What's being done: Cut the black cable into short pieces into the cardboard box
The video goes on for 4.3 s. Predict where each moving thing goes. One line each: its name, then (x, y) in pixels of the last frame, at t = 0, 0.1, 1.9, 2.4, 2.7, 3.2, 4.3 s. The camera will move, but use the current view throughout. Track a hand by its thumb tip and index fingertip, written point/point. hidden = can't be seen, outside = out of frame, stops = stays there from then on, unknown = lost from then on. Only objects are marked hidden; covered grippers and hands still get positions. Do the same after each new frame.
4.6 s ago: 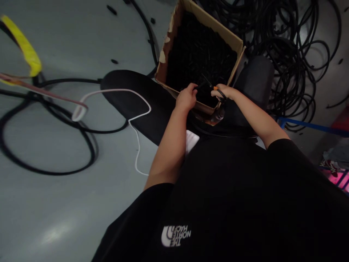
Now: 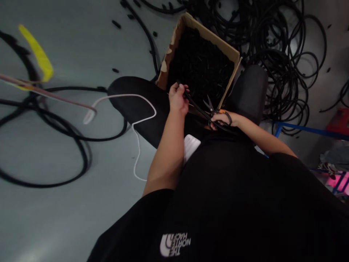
orange-handled scissors: (215, 112) (223, 117) hidden (261, 111) (223, 101) (214, 103) (213, 108)
long black cable: (195, 106) (197, 108) (194, 105) (194, 109) (191, 108) (185, 106) (200, 98)
left hand: (183, 76)/(180, 82) (178, 76)/(177, 84) (157, 84)/(164, 89) (168, 87)/(173, 86) (174, 79)/(177, 86) (188, 84)/(190, 91) (201, 94)/(197, 97)
right hand: (207, 120)/(211, 122) (215, 126)/(221, 130) unknown

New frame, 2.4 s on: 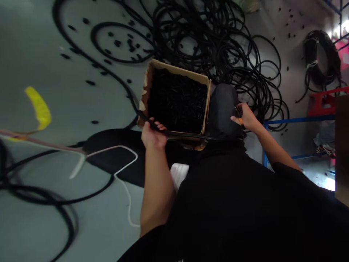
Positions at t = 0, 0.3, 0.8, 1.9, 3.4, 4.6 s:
orange-handled scissors: (239, 116) (202, 119) (195, 123) (195, 128) (185, 128) (187, 126)
long black cable: (177, 134) (175, 134) (168, 134) (180, 123) (178, 125) (178, 134)
left hand: (148, 122)/(152, 120) (151, 114)/(156, 118) (165, 114)/(169, 119) (179, 120)/(177, 123) (184, 124)/(179, 128) (184, 120)/(176, 126)
right hand: (230, 118)/(235, 108) (207, 126)/(205, 117) (197, 133)/(192, 119) (192, 132)/(189, 124) (187, 129)/(184, 126) (186, 131)/(186, 129)

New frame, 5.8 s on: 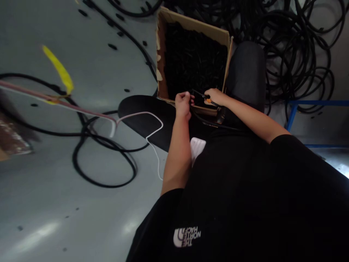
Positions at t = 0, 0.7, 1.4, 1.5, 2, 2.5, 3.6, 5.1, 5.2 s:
orange-handled scissors: (206, 98) (211, 107) (206, 92) (205, 91) (206, 92) (208, 96) (212, 95) (213, 90) (215, 100)
long black cable: (194, 108) (191, 97) (195, 103) (195, 103) (196, 108) (200, 94) (191, 103) (198, 100) (198, 98)
left hand: (192, 88)/(187, 94) (181, 77)/(185, 88) (198, 82)/(191, 92) (199, 83)/(191, 93) (200, 83)/(192, 94) (206, 94)/(199, 95) (174, 76)/(182, 84) (191, 80)/(190, 86) (183, 76)/(185, 83)
right hand: (206, 101)/(206, 101) (204, 114)/(207, 110) (204, 97)/(202, 95) (204, 97)/(202, 95) (205, 97)/(206, 97) (209, 100)/(209, 100) (202, 101)/(204, 98) (209, 99)/(209, 98) (207, 107)/(209, 106)

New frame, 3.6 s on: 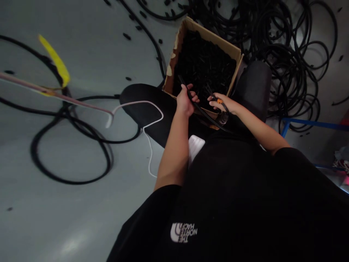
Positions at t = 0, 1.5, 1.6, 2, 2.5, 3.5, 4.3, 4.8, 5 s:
orange-handled scissors: (216, 100) (218, 96) (218, 105) (218, 109) (215, 90) (215, 95) (221, 97) (217, 103) (215, 95)
long black cable: (195, 104) (202, 102) (202, 101) (197, 94) (199, 90) (205, 93) (195, 101) (194, 98) (201, 98)
left hand: (184, 76)/(190, 85) (199, 83)/(197, 89) (193, 78)/(193, 85) (184, 74)/(191, 79) (198, 78)/(201, 87) (212, 89)/(204, 96) (189, 73)/(192, 74) (195, 77)/(199, 84) (206, 86)/(203, 93)
right hand: (206, 104)/(208, 101) (212, 103)/(213, 102) (209, 110)/(212, 109) (204, 112)/(211, 112) (214, 96)/(211, 93) (214, 99)/(214, 99) (212, 104)/(214, 102) (209, 108)/(209, 106) (214, 100)/(212, 98)

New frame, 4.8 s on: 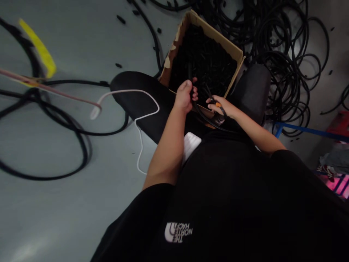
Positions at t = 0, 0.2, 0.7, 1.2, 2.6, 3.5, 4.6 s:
orange-handled scissors: (215, 103) (214, 94) (215, 93) (215, 96) (216, 94) (216, 98) (218, 93)
long black cable: (192, 95) (200, 95) (204, 92) (202, 93) (206, 92) hidden hidden
left hand: (196, 73)/(199, 81) (206, 84)/(202, 91) (209, 89)/(202, 94) (208, 94)/(200, 93) (211, 90)/(207, 94) unknown
right hand: (206, 106)/(207, 104) (213, 99)/(210, 96) (215, 99)/(215, 99) (214, 100)/(216, 100) (215, 99)/(215, 97) (210, 104)/(210, 102) (215, 98)/(213, 96)

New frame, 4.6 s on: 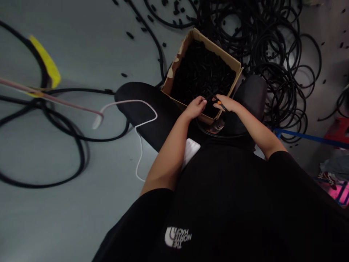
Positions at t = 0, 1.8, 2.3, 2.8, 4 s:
orange-handled scissors: (217, 101) (215, 109) (213, 105) (212, 110) (215, 109)
long black cable: hidden (199, 98) (205, 104) (206, 107) (205, 107)
right hand: (215, 105)/(213, 103) (211, 113)/(209, 110) (212, 109)/(211, 109) (214, 113)/(213, 113) (211, 113)/(213, 114)

